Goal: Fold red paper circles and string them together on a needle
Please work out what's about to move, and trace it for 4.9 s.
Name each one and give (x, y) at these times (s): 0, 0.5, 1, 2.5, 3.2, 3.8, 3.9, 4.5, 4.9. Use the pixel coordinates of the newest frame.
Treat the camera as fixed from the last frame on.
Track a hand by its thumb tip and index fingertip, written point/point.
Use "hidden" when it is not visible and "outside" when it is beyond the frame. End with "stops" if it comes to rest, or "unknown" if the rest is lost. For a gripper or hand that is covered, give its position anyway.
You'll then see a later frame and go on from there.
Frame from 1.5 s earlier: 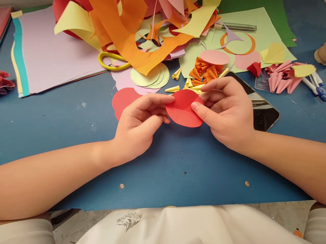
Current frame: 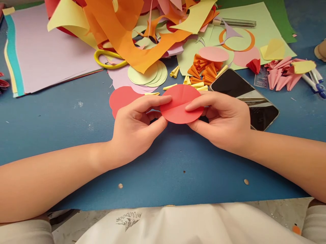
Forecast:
red paper circle: (181, 104) (182, 100) (184, 102) (182, 103) (184, 104) (182, 111) (180, 112) (178, 114) (178, 119)
left hand: (174, 119)/(176, 103) (175, 117)/(172, 112) (177, 125)/(176, 114) (179, 118)/(176, 100) (188, 127)/(175, 119) (193, 135)/(180, 115) (193, 135)/(182, 117) (191, 126)/(176, 119) (186, 122)/(164, 116)
right hand: (182, 121)/(183, 117) (185, 113)/(189, 112) (182, 115)/(187, 109) (176, 126)/(184, 95) (187, 122)/(184, 111) (189, 108)/(189, 97) (189, 110)/(185, 97) (179, 127)/(174, 125) (180, 124)/(178, 127)

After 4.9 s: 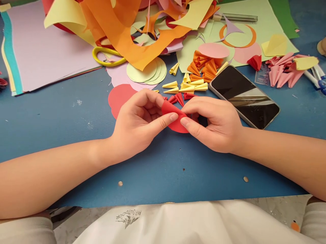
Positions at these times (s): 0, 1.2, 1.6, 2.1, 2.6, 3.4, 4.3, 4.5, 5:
red paper circle: (177, 117) (181, 110) (181, 110) (177, 115) (177, 115) (182, 123) (177, 112) (179, 125) (178, 119)
left hand: (185, 119)/(163, 114) (180, 128)/(178, 111) (180, 123)/(177, 110) (183, 123)/(178, 111) (183, 122)/(177, 114) (187, 135)/(185, 112) (185, 121)/(183, 116) (183, 131)/(183, 122) (177, 120)/(175, 96)
right hand: (179, 122)/(177, 125) (180, 115)/(184, 99) (179, 121)/(189, 92) (181, 116)/(183, 107) (175, 124)/(179, 108) (178, 128)/(176, 110) (174, 122)/(179, 99) (178, 125)/(180, 127) (190, 124)/(186, 139)

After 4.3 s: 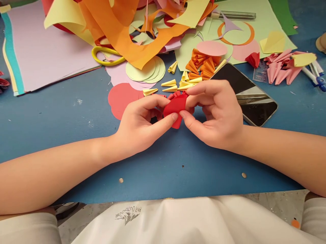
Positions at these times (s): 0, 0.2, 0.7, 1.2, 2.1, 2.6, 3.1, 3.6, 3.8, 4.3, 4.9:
red paper circle: (175, 110) (177, 122) (177, 116) (179, 117) (176, 115) (174, 116) (174, 121) stops
left hand: (183, 119)/(181, 113) (182, 128)/(181, 119) (175, 117)/(173, 93) (178, 134)/(180, 97) (181, 134)/(189, 100) (183, 123)/(182, 105) (184, 121)/(179, 107) (180, 130)/(185, 107) (183, 122)/(180, 110) (185, 126)/(184, 110) (189, 123)/(185, 111)
right hand: (173, 120)/(178, 97) (177, 123)/(178, 124) (188, 121)/(185, 136) (174, 121)/(194, 112) (179, 100)/(201, 86) (173, 114)/(186, 119) (169, 123)/(185, 122) (167, 126)/(187, 121) (169, 119)/(183, 120) (171, 119)/(187, 125) (171, 116)/(190, 123)

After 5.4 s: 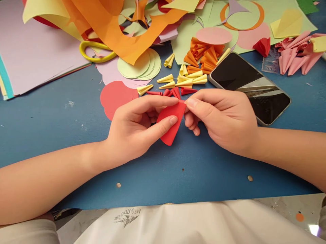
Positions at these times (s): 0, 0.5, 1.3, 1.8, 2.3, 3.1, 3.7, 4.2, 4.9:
red paper circle: (171, 123) (171, 131) (158, 108) (172, 102) (173, 109) (174, 113) (164, 107) (168, 110) (172, 105)
left hand: (186, 122)/(182, 108) (193, 117)/(172, 123) (162, 90)/(154, 98) (161, 96)/(164, 99) (189, 123)/(176, 119) (189, 124)/(175, 122) (183, 128)/(173, 100) (174, 124)/(177, 96) (184, 125)/(172, 92)
right hand: (172, 103)/(188, 124) (175, 120)/(184, 129) (176, 133)/(183, 116) (183, 103)/(185, 111) (175, 113)/(183, 119) (175, 113)/(180, 123) (173, 99)/(182, 115) (167, 122)/(182, 126) (173, 95)/(188, 109)

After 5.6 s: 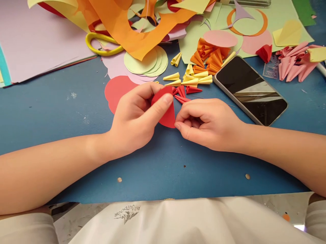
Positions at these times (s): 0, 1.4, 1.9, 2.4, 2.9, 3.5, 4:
red paper circle: (165, 108) (163, 108) (177, 102) (176, 95) (178, 94) (179, 91) (179, 97)
left hand: (183, 95)/(167, 107) (179, 97)/(169, 86) (179, 106)/(175, 112) (184, 104)/(170, 89) (187, 117)/(174, 87) (194, 117)/(179, 85) (199, 125)/(177, 103)
right hand: (179, 125)/(184, 132) (179, 117)/(174, 124) (188, 104)/(188, 108) (176, 110)/(179, 112) (180, 107)/(186, 86) (183, 104)/(186, 91) (191, 107)/(197, 115)

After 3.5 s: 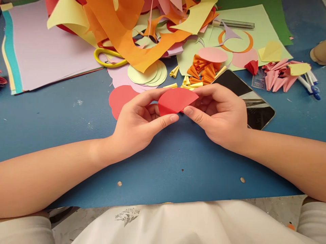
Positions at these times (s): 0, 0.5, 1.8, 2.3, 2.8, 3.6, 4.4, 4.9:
red paper circle: (177, 101) (177, 106) (171, 109) (176, 111) (176, 122) (180, 124) (177, 115) (177, 110)
left hand: (190, 124)/(177, 95) (194, 131)/(176, 111) (194, 125)/(176, 118) (191, 120)/(176, 119) (181, 109)/(181, 111) (190, 126)/(170, 126) (180, 122)/(174, 128) (176, 121)/(164, 127)
right hand: (180, 112)/(183, 101) (187, 116)/(193, 122) (178, 125)/(180, 110) (186, 118)/(179, 121) (184, 121)/(180, 126) (186, 117)/(186, 119) (180, 122)/(178, 125) (185, 120)/(180, 123)

